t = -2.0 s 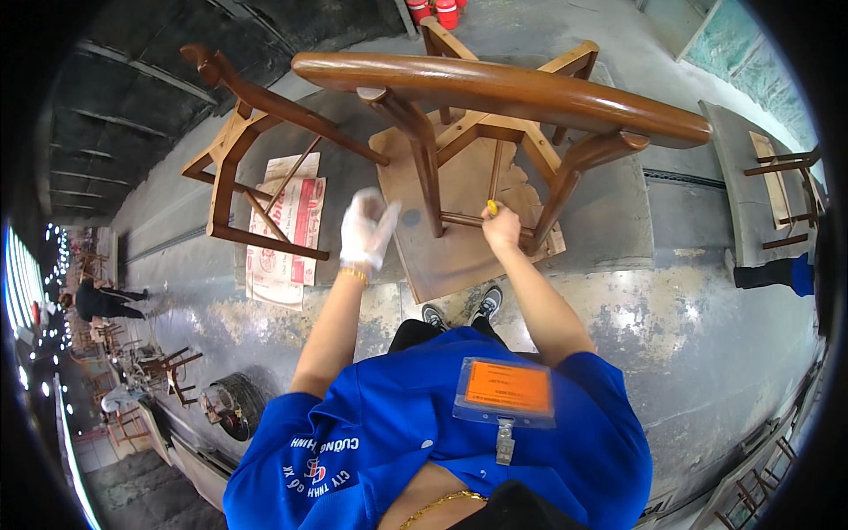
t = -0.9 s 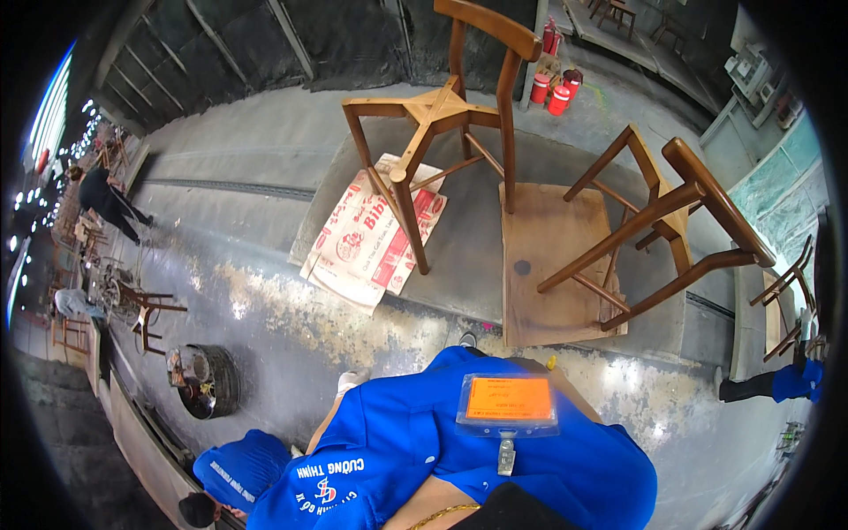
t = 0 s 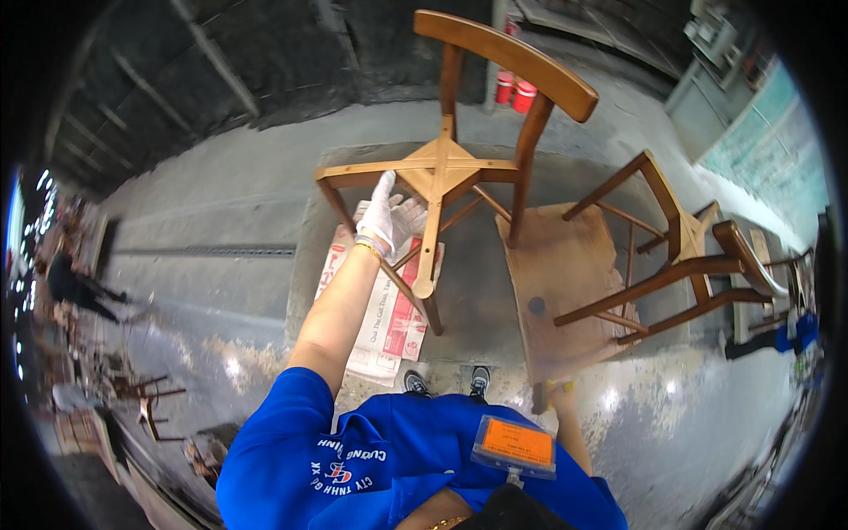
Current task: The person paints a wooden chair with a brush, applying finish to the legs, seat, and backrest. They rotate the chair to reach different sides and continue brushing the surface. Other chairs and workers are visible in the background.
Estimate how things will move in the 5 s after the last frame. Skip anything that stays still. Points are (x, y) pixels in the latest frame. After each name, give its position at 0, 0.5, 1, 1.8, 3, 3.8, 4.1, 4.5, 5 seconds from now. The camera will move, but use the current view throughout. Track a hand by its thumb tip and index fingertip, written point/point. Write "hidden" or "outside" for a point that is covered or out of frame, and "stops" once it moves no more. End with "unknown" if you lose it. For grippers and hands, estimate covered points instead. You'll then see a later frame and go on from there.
yellow-handled paintbrush: (556, 391) (557, 405) (557, 418) (539, 322) (405, 316) (311, 247) (347, 335) (338, 331) (396, 325)
brown wooden chair frame: (439, 179) (441, 178) (399, 194) (396, 196) (377, 180) (357, 178) (355, 184) (359, 187) (369, 201)
left hand: (387, 173)/(407, 192) (389, 155)/(409, 161) (350, 197)/(372, 203) (336, 254)/(324, 252) (317, 179)/(308, 179) (280, 123)/(312, 145) (308, 126)/(322, 141) (320, 126)/(323, 139) (318, 120)/(320, 133)
right hand: (549, 391)/(550, 390) (509, 481)/(514, 480) (552, 421)/(553, 421) (549, 331)/(556, 327) (399, 319)/(396, 314) (315, 269)/(313, 264) (348, 354)/(347, 349) (344, 349)/(337, 347) (399, 333)/(405, 333)

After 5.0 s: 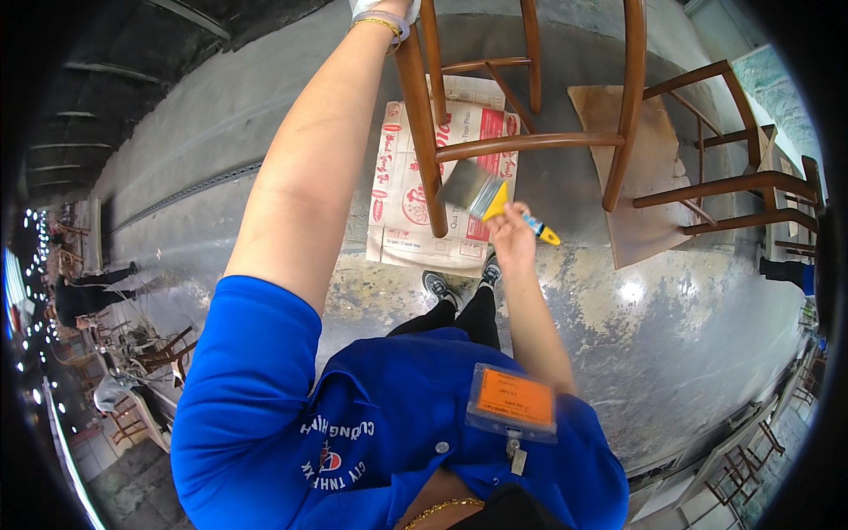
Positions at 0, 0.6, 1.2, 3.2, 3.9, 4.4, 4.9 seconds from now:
yellow-handled paintbrush: (496, 203) (482, 215) (626, 153) (694, 26) (494, 1) (553, 18) (494, 74)
brown wooden chair frame: (493, 40) (493, 39) (518, 18) outside outside outside outside
right hand: (500, 213)/(508, 212) (480, 204)/(487, 203) (613, 164)/(610, 160) (696, 39)/(702, 40) (500, 20)/(498, 18) (548, 29)/(549, 30) (504, 81)/(499, 79)

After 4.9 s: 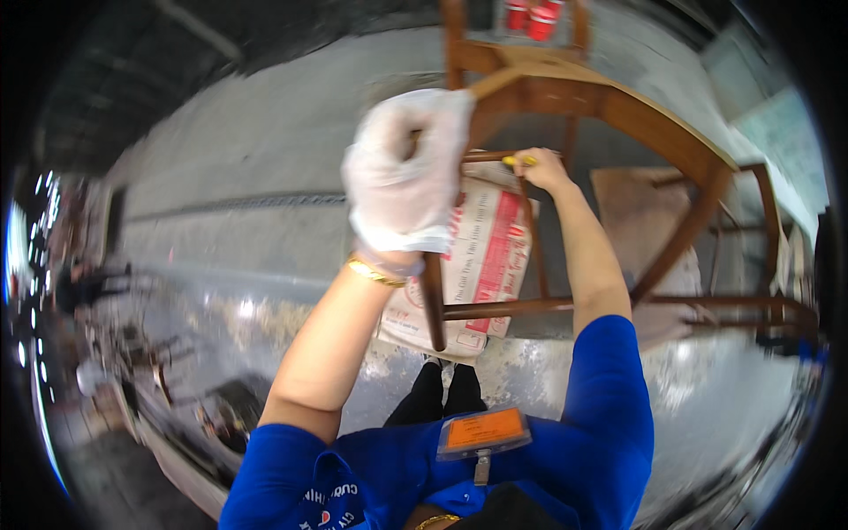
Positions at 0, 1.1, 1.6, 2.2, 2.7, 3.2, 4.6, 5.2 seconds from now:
yellow-handled paintbrush: (514, 162) (584, 255) outside (610, 49) (618, 81) (714, 359) (632, 419) (607, 397)
brown wooden chair frame: (543, 99) (528, 120) (556, 154) (559, 172) (558, 164) (546, 130) (484, 155) (499, 160)
left hand: (455, 114)/(447, 116) (466, 193)/(456, 193) (471, 272)/(443, 253) (462, 276)/(432, 268) (459, 265)/(431, 250) (423, 137)/(484, 174) (536, 197)/(528, 200) (420, 247)/(417, 256)
right hand: (524, 171)/(519, 168) (598, 276)/(606, 267) outside (615, 70)/(598, 57) (629, 100)/(627, 102) (713, 378)/(717, 383) (633, 427)/(637, 430) (610, 403)/(616, 405)

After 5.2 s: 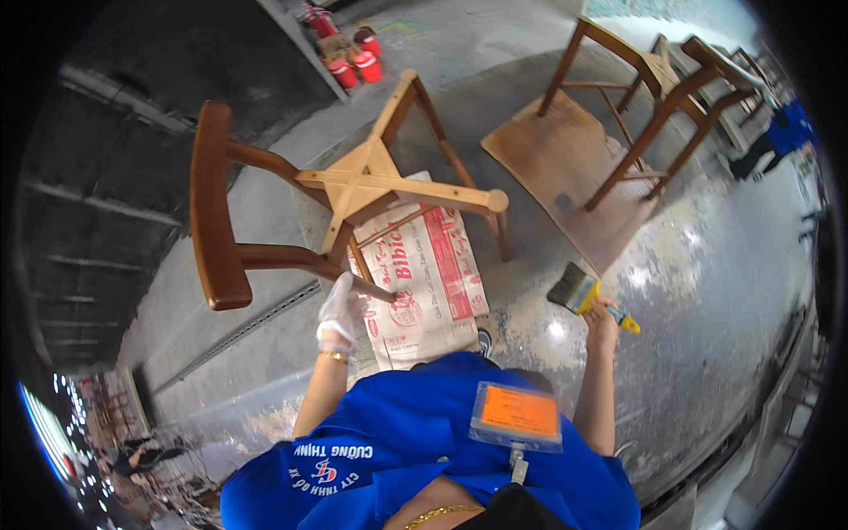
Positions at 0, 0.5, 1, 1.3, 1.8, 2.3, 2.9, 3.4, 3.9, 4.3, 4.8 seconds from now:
yellow-handled paintbrush: (588, 298) (563, 312) (501, 171) (541, 270) (514, 222) (424, 119) (475, 156) (546, 274) (516, 342) (550, 450) (504, 445)
brown wooden chair frame: (360, 185) (359, 194) (328, 176) (324, 170) (315, 152) (305, 168) (310, 159) (316, 158) (334, 145) (349, 125) (347, 128)
left hand: (342, 268)/(351, 277) (252, 221)/(274, 240) (202, 177)/(213, 193) (207, 166)/(212, 179) (209, 154)/(213, 164) (210, 160)/(211, 153) (207, 157)/(210, 151) (207, 151)/(207, 160) (210, 137)/(215, 149) (223, 126)/(223, 137) (235, 127)/(231, 140)
right hand: (594, 302)/(601, 300) (569, 311)/(576, 308) (520, 196)/(533, 191) (541, 258)/(550, 258) (521, 228)/(529, 227) (428, 139)/(440, 132) (475, 158)/(481, 163) (549, 272)/(555, 274) (508, 346)/(513, 349) (537, 451)/(544, 450) (486, 446)/(495, 446)

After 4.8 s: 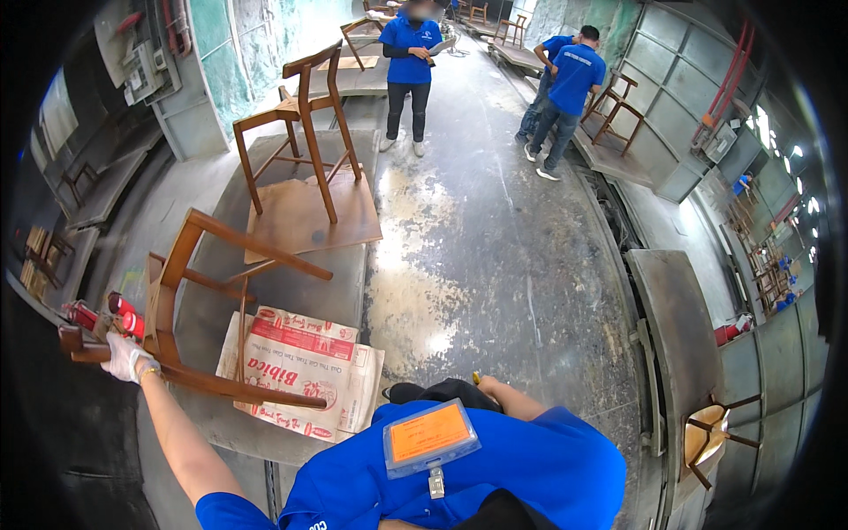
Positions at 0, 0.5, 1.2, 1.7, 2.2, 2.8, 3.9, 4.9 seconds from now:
yellow-handled paintbrush: (477, 379) (474, 369) (315, 316) (240, 311) (247, 282) (243, 294) (237, 375) hidden
brown wooden chair frame: (172, 305) (179, 307) (170, 317) (167, 320) (161, 318) (164, 316) (164, 311) (190, 291)
left hand: (112, 329)/(113, 351) (115, 329)/(114, 353) (107, 345)/(110, 363) (102, 344)/(103, 352) (99, 343)/(102, 348) (99, 344)/(101, 347) (103, 328)/(99, 338) (123, 323)/(125, 330)
right hand: (469, 394)/(477, 388) (470, 382)/(476, 376) (317, 317)/(316, 318) (254, 325)/(242, 323) (252, 298)/(246, 297) (253, 301)/(246, 301) (262, 378)/(260, 380) (490, 313)/(495, 312)

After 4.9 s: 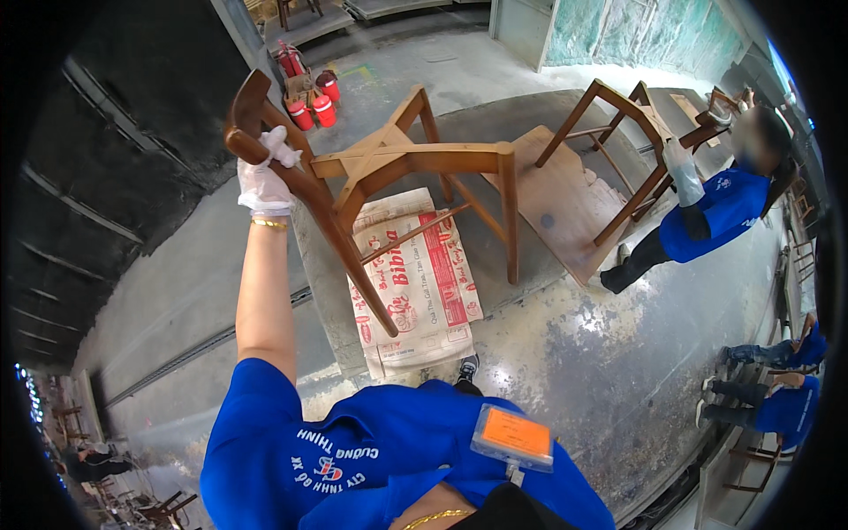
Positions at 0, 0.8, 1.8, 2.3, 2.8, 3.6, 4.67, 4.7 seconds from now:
yellow-handled paintbrush: hidden (559, 318) (510, 196) (442, 264) (495, 248) (546, 232) (488, 231) (478, 235)
brown wooden chair frame: (378, 166) (405, 194) (430, 183) (430, 183) (430, 183) (452, 161) (384, 130) (384, 127)
left hand: (278, 134)/(276, 141) (489, 131)/(471, 125) (309, 439)/(306, 441) (314, 378)/(313, 373) (320, 376)/(316, 376) (418, 158)/(413, 174) (322, 78)/(321, 89) (322, 76)/(321, 85)
right hand: (538, 438)/(540, 442) (554, 316)/(559, 318) (512, 224)/(512, 207) (451, 266)/(453, 259) (503, 252)/(505, 246) (555, 238)/(554, 231) (484, 246)/(481, 239) (474, 253)/(471, 247)

